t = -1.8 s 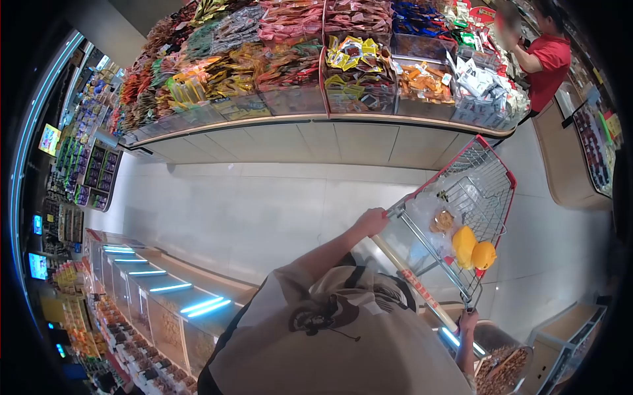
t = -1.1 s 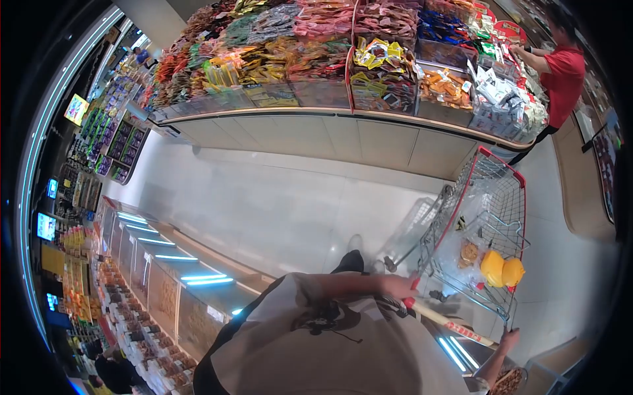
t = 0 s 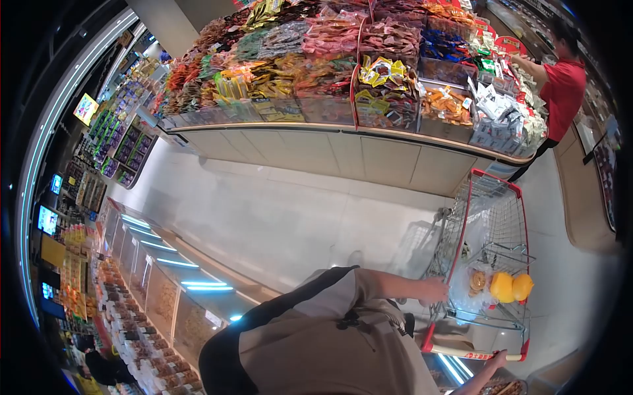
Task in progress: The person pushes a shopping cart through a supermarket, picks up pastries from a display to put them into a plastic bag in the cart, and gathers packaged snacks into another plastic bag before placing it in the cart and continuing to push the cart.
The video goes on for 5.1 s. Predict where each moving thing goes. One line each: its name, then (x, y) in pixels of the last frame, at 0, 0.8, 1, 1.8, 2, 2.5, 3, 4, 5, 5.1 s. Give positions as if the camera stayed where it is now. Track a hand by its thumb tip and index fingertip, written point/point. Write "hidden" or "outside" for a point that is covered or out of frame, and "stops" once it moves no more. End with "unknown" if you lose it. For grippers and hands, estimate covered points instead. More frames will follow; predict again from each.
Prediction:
metal shopping cart with red trim: (485, 259) (452, 258) (440, 253) (370, 221) (353, 213) (316, 218) (301, 229) (262, 192) (203, 169) (200, 168)
left hand: (429, 301)/(440, 298) (412, 307)/(416, 306) (395, 298)/(398, 295) (329, 265)/(339, 253) (306, 266)/(310, 250) (287, 263)/(285, 254) (280, 264)/(278, 260) (295, 227)/(295, 218) (228, 202)/(226, 198) (225, 199)/(223, 196)
right hand: (505, 349)/(500, 352) (517, 332)/(514, 335) (518, 318)/(517, 319) (491, 253)/(493, 254) (476, 233)/(478, 235) (438, 199)/(440, 199) (416, 190)/(422, 188) (338, 172)/(346, 171) (256, 131)/(259, 125) (252, 132)/(256, 125)

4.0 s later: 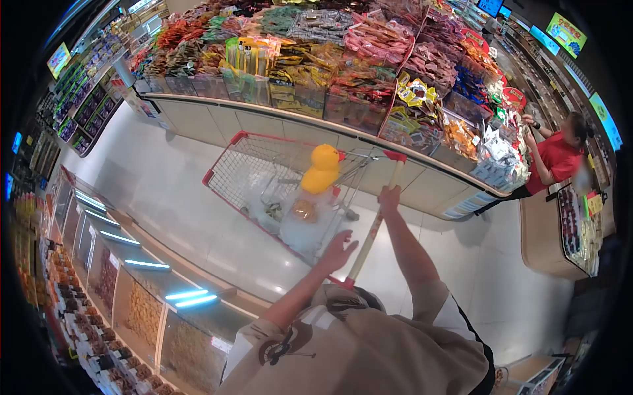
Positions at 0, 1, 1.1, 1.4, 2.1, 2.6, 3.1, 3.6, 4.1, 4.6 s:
metal shopping cart with red trim: (287, 195) (213, 154) (209, 151) (196, 138) (166, 155) (149, 164) (138, 167) (131, 150) (130, 148) (124, 146)
left hand: (354, 244)/(351, 234) (253, 204)/(247, 198) (248, 199)/(243, 195) (212, 184)/(201, 184) (165, 198)/(158, 209) (145, 198)/(139, 209) (130, 193)/(125, 204) (121, 191)/(117, 198) (117, 185)/(116, 191) (113, 181)/(112, 188)
right hand: (385, 187)/(391, 187) (291, 120)/(295, 113) (283, 119)/(288, 112) (260, 114)/(260, 112) (219, 125)/(223, 127) (196, 127)/(201, 127) (176, 126)/(180, 126) (162, 121)/(166, 122) (156, 117)/(160, 119) (153, 116)/(156, 118)

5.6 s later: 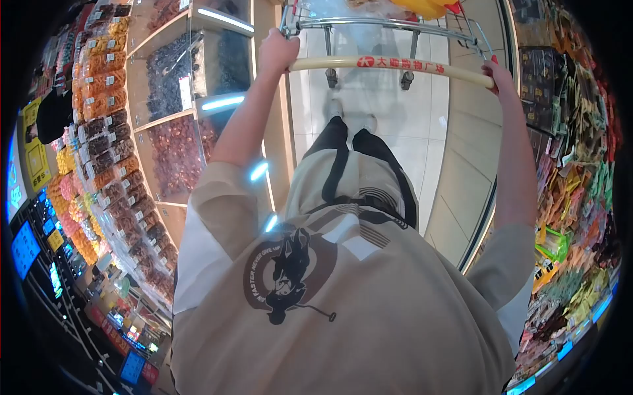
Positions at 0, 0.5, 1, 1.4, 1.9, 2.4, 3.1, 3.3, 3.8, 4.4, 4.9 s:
metal shopping cart with red trim: (381, 15) (391, 15) (388, 3) outside (382, 4) (379, 4) outside outside outside outside outside
left hand: (296, 38)/(281, 38) (300, 38)/(282, 36) (290, 36)/(280, 35) (283, 35)/(278, 36) (279, 31)/(275, 33) (278, 31)/(273, 32) (274, 21)/(268, 22) (270, 15)/(264, 17) (261, 5)/(255, 9) (257, 9)/(251, 9) (252, 5)/(250, 6)
right hand: (485, 60)/(483, 66) (486, 60)/(482, 65) (484, 54)/(482, 60) (484, 47)/(482, 54) (480, 46)/(477, 52) (479, 44)/(477, 51) (473, 28)/(473, 35) (469, 19)/(469, 26) (459, 2)/(459, 9) outside outside

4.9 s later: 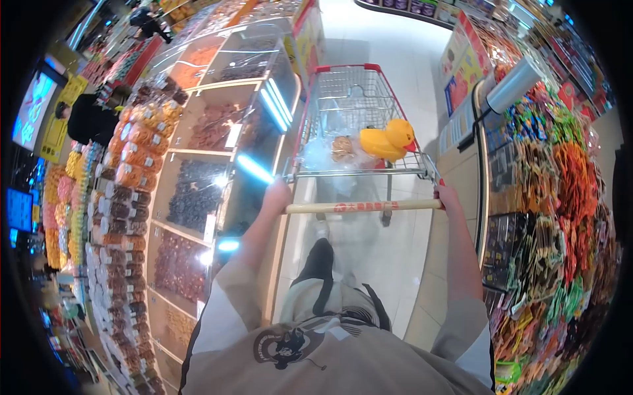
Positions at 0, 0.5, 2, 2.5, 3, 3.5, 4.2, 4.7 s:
metal shopping cart with red trim: (356, 133) (359, 126) (357, 47) (348, 28) (349, 18) (358, 16) (357, 7) (354, 5)
left hand: (283, 186)/(281, 184) (282, 171)/(280, 170) (305, 69)/(297, 70) (307, 45)/(300, 47) (309, 30)/(304, 32) (332, 2)/outside (352, 5)/(347, 2) outside
right hand: (435, 189)/(435, 193) (432, 185)/(431, 191) (422, 101)/(421, 106) (414, 70)/(413, 74) (410, 54)/(413, 53) (400, 32)/(402, 34) (396, 13)/(397, 15) (391, 6)/(393, 9)

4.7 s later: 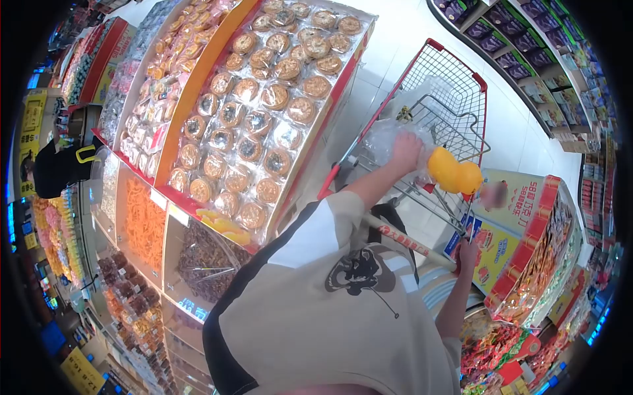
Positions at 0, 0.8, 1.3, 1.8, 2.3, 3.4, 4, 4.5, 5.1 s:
metal shopping cart with red trim: (425, 136) (423, 115) (422, 117) (422, 113) (424, 116) (428, 120) (423, 114) (415, 117) (413, 126)
wrapped round golden pastry: hidden (424, 132) (392, 84) (319, 77) (316, 83) stops
wrapped round golden pastry: hidden hidden (409, 126) (409, 126) (409, 126) (413, 126) (411, 125) (429, 110) (239, 186)
left hand: (416, 157)/(419, 143) (420, 136)/(418, 132) (386, 80)/(375, 78) (310, 74)/(302, 81) (312, 89)/(301, 92) (408, 128)/(407, 112) (412, 134)/(407, 114) (436, 126)/(421, 104) (247, 199)/(227, 186)
right hand: (466, 236)/(465, 239) (476, 209)/(473, 214) (477, 204)/(475, 210) (477, 205)/(474, 208) (476, 204)/(474, 208) (478, 203)/(475, 208) (475, 205)/(473, 208) stops

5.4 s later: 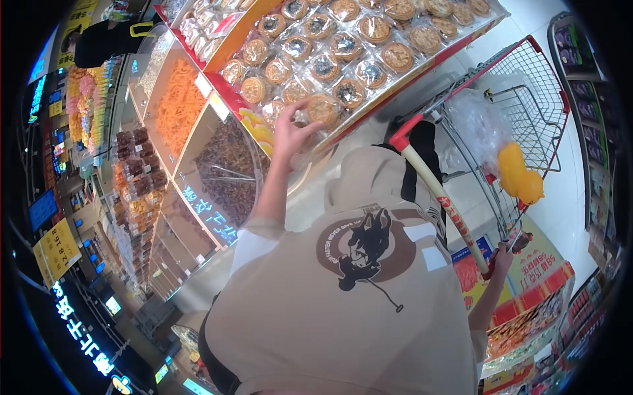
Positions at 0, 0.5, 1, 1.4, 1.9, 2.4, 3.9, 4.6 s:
metal shopping cart with red trim: (493, 134) (491, 130) (501, 136) (519, 146) (531, 156) (557, 165) (603, 225) (601, 244)
wrapped round golden pastry: (321, 112) (325, 115) (321, 137) (321, 137) hidden hidden hidden hidden
left hand: (319, 124)/(307, 103) (322, 129)/(312, 107) (432, 128)/(430, 98) (433, 134)/(433, 109) (442, 97)/(443, 94) (495, 86)/(492, 84) (609, 152)/(607, 150) (616, 184)/(614, 179)
right hand: (502, 243)/(500, 248) (501, 243)/(500, 248) (503, 247)/(500, 247) (497, 254)/(493, 256) (495, 249)/(489, 253) (517, 243)/(510, 246) (569, 260)/(563, 260) (571, 268)/(568, 269)

